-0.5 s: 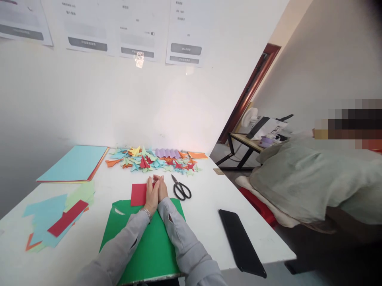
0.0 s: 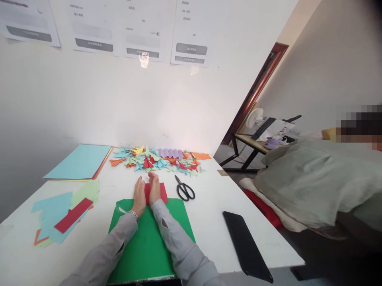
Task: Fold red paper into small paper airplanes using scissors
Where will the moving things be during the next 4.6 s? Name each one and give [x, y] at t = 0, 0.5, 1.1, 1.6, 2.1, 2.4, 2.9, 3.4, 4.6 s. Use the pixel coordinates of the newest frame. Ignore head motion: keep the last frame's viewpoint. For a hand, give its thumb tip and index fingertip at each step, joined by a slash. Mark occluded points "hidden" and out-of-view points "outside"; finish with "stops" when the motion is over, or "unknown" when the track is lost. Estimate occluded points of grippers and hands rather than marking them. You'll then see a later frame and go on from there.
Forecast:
red paper sheet: [154, 193] [151, 192] [152, 192] [146, 187] [148, 184] [148, 185] [143, 184] [152, 182] [140, 184]
left hand: [142, 181]/[141, 175] [151, 185]/[148, 176] [157, 206]/[158, 196] [148, 196]/[150, 196] [147, 193]/[150, 194] [147, 192]/[150, 193] [143, 191]/[148, 192] [135, 184]/[140, 185] [140, 190]/[145, 191]
right hand: [158, 176]/[150, 173] [174, 176]/[164, 188] [180, 177]/[172, 189] [154, 192]/[150, 192] [151, 192]/[150, 194] [152, 193]/[150, 194] [154, 191]/[151, 188] [158, 187]/[155, 189] [154, 191]/[152, 188]

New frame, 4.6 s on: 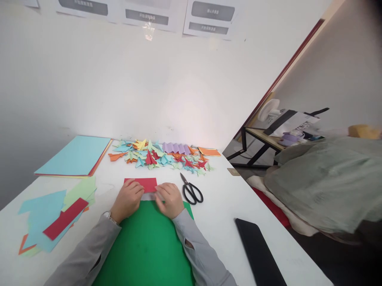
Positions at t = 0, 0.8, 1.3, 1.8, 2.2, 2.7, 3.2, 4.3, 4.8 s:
red paper sheet: [140, 185] [153, 183] [152, 181] [155, 197] [154, 198] [151, 201] [148, 206] [155, 211] [162, 181]
left hand: [140, 192]/[146, 193] [135, 186]/[139, 185] [139, 180]/[138, 172] [149, 191]/[145, 199] [146, 186]/[147, 191] [143, 184]/[143, 192] [143, 183]/[139, 195] [148, 191]/[149, 191] [153, 195]/[149, 193]
right hand: [156, 194]/[154, 191] [163, 188]/[158, 188] [167, 182]/[166, 183] [164, 185]/[164, 183] [162, 187]/[164, 186] [162, 187]/[164, 187] [159, 189]/[160, 190] [156, 191]/[154, 196] [152, 194]/[152, 197]

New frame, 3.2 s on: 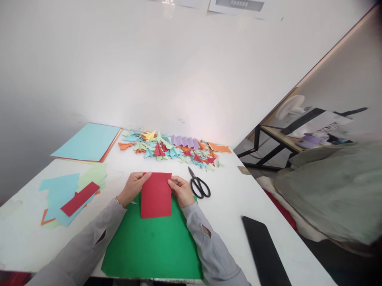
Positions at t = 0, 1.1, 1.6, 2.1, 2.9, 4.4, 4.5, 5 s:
red paper sheet: [156, 195] [163, 200] [171, 172] [165, 170] [156, 170] [159, 172] [160, 173] [163, 174]
left hand: [152, 172]/[148, 184] [157, 180]/[158, 180] [161, 185]/[157, 183] [159, 186]/[156, 181] [153, 175]/[149, 173] [143, 165]/[145, 175] [145, 166]/[147, 175] [163, 180]/[159, 188]
right hand: [168, 180]/[169, 181] [165, 181]/[162, 186] [161, 184]/[160, 187] [169, 178]/[167, 185] [166, 181]/[166, 186] [170, 175]/[170, 188] [171, 175]/[169, 187] [165, 180]/[161, 192]

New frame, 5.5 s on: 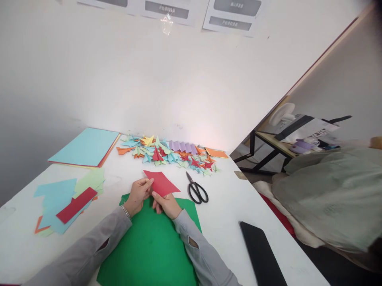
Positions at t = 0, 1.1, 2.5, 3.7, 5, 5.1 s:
red paper sheet: [161, 184] [157, 181] [140, 173] stops
black-handled scissors: [195, 188] [195, 188] [180, 184] [165, 206] stops
left hand: [155, 179]/[149, 190] [141, 174]/[140, 171] [137, 170]/[139, 164] [137, 168]/[138, 165] [145, 173]/[145, 165] [144, 172]/[145, 166]
right hand: [154, 190]/[153, 209] [165, 185]/[157, 193] [183, 185]/[184, 181] [170, 190]/[149, 197] [172, 188]/[158, 180] [172, 188]/[158, 180]

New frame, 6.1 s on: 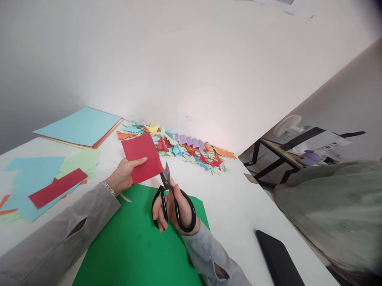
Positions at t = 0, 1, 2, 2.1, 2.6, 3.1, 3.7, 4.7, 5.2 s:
red paper sheet: [142, 158] [143, 159] [141, 156] [141, 156] [142, 159] [143, 159] [145, 164] [145, 161] [147, 167]
left hand: [149, 158]/[147, 150] [150, 160]/[148, 154] [148, 158]/[146, 151] [148, 158]/[145, 151] [150, 163]/[148, 155] [151, 162]/[148, 156] [154, 167]/[152, 159] [153, 164]/[150, 157] [157, 170]/[154, 162]
right hand: [174, 181]/[158, 172] [180, 180]/[154, 173] [183, 180]/[157, 170] [183, 180]/[157, 171] [178, 179]/[152, 175] [183, 178]/[153, 174] [182, 178]/[149, 178] [188, 177]/[157, 171] [187, 176]/[152, 175]

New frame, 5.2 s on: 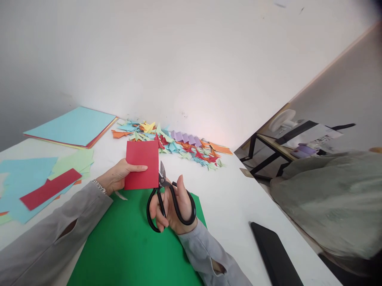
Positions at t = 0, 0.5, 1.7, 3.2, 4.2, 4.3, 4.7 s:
red paper sheet: [142, 164] [141, 162] [138, 170] [144, 175] [145, 179] stops
black-handled scissors: [168, 197] [169, 194] [173, 197] stops
left hand: [151, 167]/[149, 160] [150, 166]/[147, 159] [142, 160]/[144, 158] [149, 165]/[149, 161] [143, 159]/[149, 161] stops
right hand: [181, 173]/[147, 172] [184, 172]/[157, 166] [179, 173]/[146, 202] [183, 172]/[148, 174] [185, 172]/[151, 171] [185, 172]/[153, 170] [182, 173]/[148, 176]

